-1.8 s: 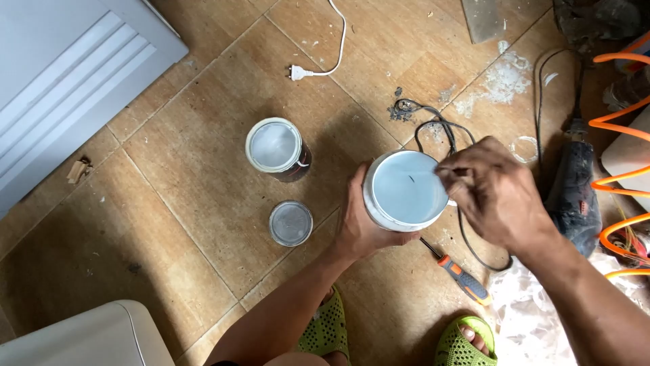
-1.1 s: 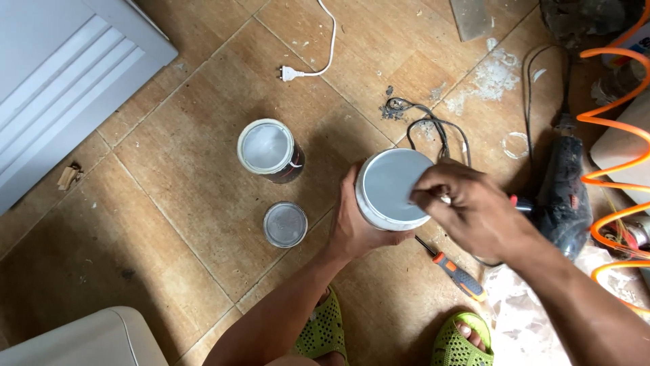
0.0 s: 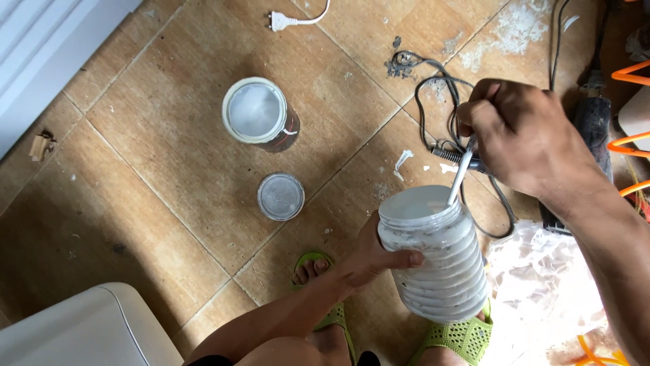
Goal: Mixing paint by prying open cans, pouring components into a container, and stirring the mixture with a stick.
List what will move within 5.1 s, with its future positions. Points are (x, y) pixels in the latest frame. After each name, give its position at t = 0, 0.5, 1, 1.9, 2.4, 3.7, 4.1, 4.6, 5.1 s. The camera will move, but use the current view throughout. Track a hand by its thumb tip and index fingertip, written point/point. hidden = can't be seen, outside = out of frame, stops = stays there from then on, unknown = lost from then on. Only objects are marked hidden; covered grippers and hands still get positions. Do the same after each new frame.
white ribbed plastic jar: (434, 254) (436, 151) hidden (457, 210) (429, 208) (403, 200) (411, 199) stops
thin metal stirring stick: (464, 165) (546, 182) outside (568, 246) (481, 216) (461, 204) (455, 224) (482, 205) (469, 205)
left hand: (418, 264)/(418, 210) (421, 256)/(359, 76) unknown

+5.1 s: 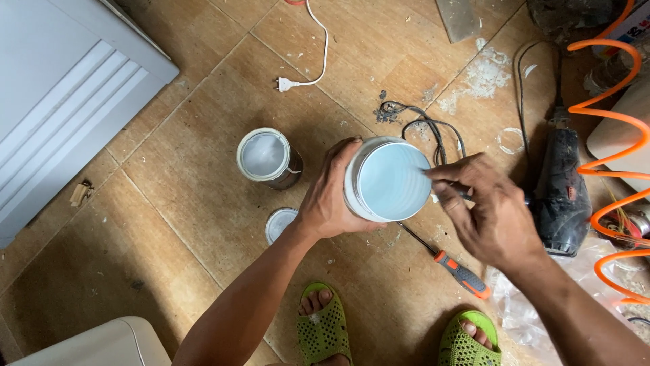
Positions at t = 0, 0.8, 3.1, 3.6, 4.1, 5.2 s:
white ribbed plastic jar: (387, 180) (387, 179) (369, 139) (349, 139) (400, 187) (403, 289)
thin metal stirring stick: (425, 173) (431, 179) hidden hidden (463, 208) (436, 211)
left hand: (382, 221)/(356, 141) (382, 219)/(356, 141) (388, 193)/(322, 102) (387, 176)/(341, 128) (424, 217)/(347, 167) (400, 290)/(395, 252)

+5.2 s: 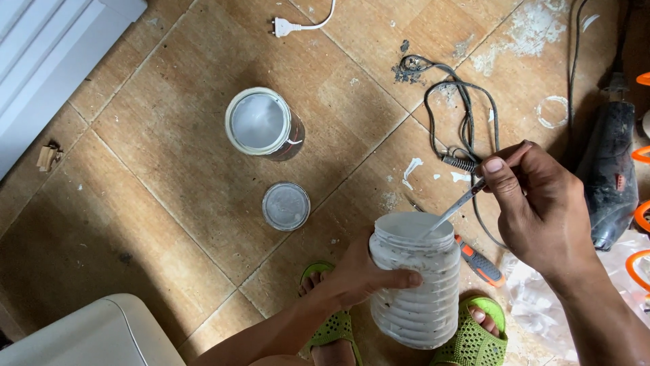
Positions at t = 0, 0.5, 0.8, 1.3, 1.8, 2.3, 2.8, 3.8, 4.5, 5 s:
white ribbed plastic jar: (414, 280) (409, 214) (417, 159) (445, 173) (417, 181) (405, 185) (401, 185) (406, 188) (407, 187) (397, 188)
thin metal stirring stick: (464, 198) (496, 192) (527, 184) (542, 245) (486, 199) (466, 182) (458, 189) (450, 203) (445, 206) (422, 216)
left hand: (414, 283)/(405, 236) (409, 275)/(373, 175) (413, 242)/(350, 98) (424, 218)/(379, 112) (403, 225)/(378, 131) (397, 227)/(370, 137) (395, 230)/(374, 139) (401, 229)/(369, 143) (405, 225)/(371, 142) (388, 226)/(372, 148)
right hand: (489, 163)/(490, 180) (564, 168)/(559, 163) outside/(642, 195) (568, 261)/(576, 247) (510, 207)/(497, 203) (484, 191)/(474, 185) (470, 195)/(466, 187) (474, 208)/(467, 208) (462, 217)/(460, 203) (440, 231)/(436, 221)

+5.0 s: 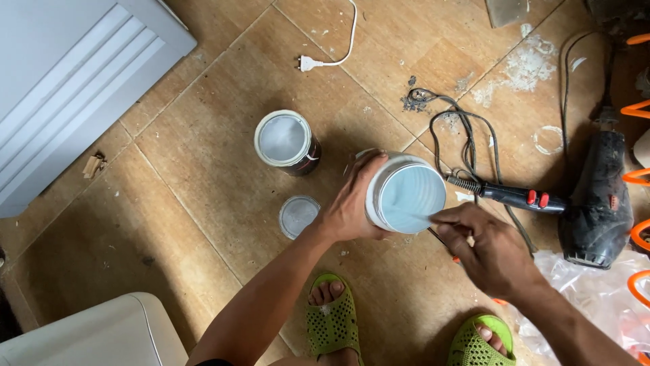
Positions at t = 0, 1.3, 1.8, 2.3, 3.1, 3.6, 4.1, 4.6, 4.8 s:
white ribbed plastic jar: (404, 193) (409, 192) (407, 192) (407, 190) (404, 190) (414, 156) (430, 133) (415, 127) (408, 123)
thin metal stirring stick: (427, 219) (446, 218) (447, 213) (447, 211) (438, 214) (488, 199) (502, 202) (526, 199) (526, 204)
left hand: (396, 230)/(383, 155) (395, 232)/(386, 147) (391, 231)/(385, 148) (392, 229)/(385, 145) (387, 232)/(387, 144) (416, 198)/(380, 115) (422, 170)/(381, 93) (420, 171)/(406, 126) (402, 138)/(410, 135)
right hand: (443, 232)/(440, 224) (458, 226)/(455, 222) (460, 222)/(455, 219) (462, 218)/(455, 220) (456, 225)/(453, 220) (498, 227)/(505, 217) (538, 262)/(550, 243) (561, 249)/(572, 229) (564, 246)/(580, 232)

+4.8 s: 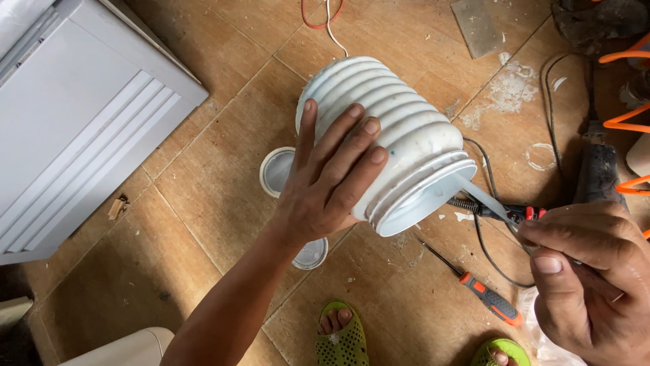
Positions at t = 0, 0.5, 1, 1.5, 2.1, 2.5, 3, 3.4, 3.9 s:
white ribbed plastic jar: (387, 143) (396, 202) (387, 215) (402, 215) (419, 295) (425, 312) (426, 309) (405, 236) (373, 193)
thin metal stirring stick: (498, 208) (465, 208) (419, 220) (437, 224) (444, 250) (447, 269) (451, 267) (444, 227) (454, 231)
left hand: (384, 157)/(381, 153) (413, 228)/(348, 183) (391, 266)/(343, 201) (402, 259)/(378, 189) (404, 337)/(405, 257) (405, 348)/(415, 283) (404, 342)/(416, 282) (395, 280)/(382, 200) (364, 238)/(319, 150)
right hand: (536, 245)/(547, 231) (494, 228)/(488, 217) (447, 236)/(447, 227) (455, 229)/(455, 223) (446, 217)/(453, 225) (444, 237)/(453, 247) (446, 237)/(454, 250) (474, 220)/(473, 217) (495, 258)/(501, 232)

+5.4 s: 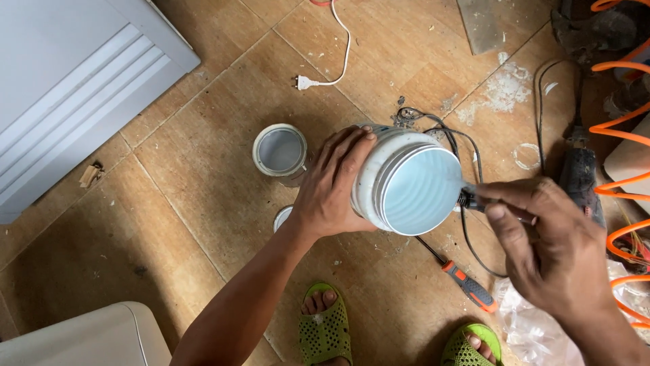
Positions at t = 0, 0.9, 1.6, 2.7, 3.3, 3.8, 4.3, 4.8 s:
white ribbed plastic jar: (404, 180) (400, 186) (401, 189) (400, 184) (405, 187) (407, 184) (405, 185) (396, 164)
thin metal stirring stick: (477, 194) (450, 204) (439, 217) (459, 195) (445, 220) (448, 213) (447, 212) (469, 202)
left hand: (391, 211)/(371, 137) (388, 216)/(376, 140) (389, 218)/(370, 144) (391, 217)/(365, 140) (394, 219)/(369, 143) (396, 218)/(371, 139) (396, 217)/(372, 140) (386, 182)/(345, 122)
right hand: (493, 206)/(488, 191) (472, 219)/(457, 208) (465, 233)/(450, 220) (475, 213)/(473, 201) (466, 234)/(458, 226) (476, 224)/(462, 214) (472, 220)/(459, 212) (536, 241)/(526, 220)

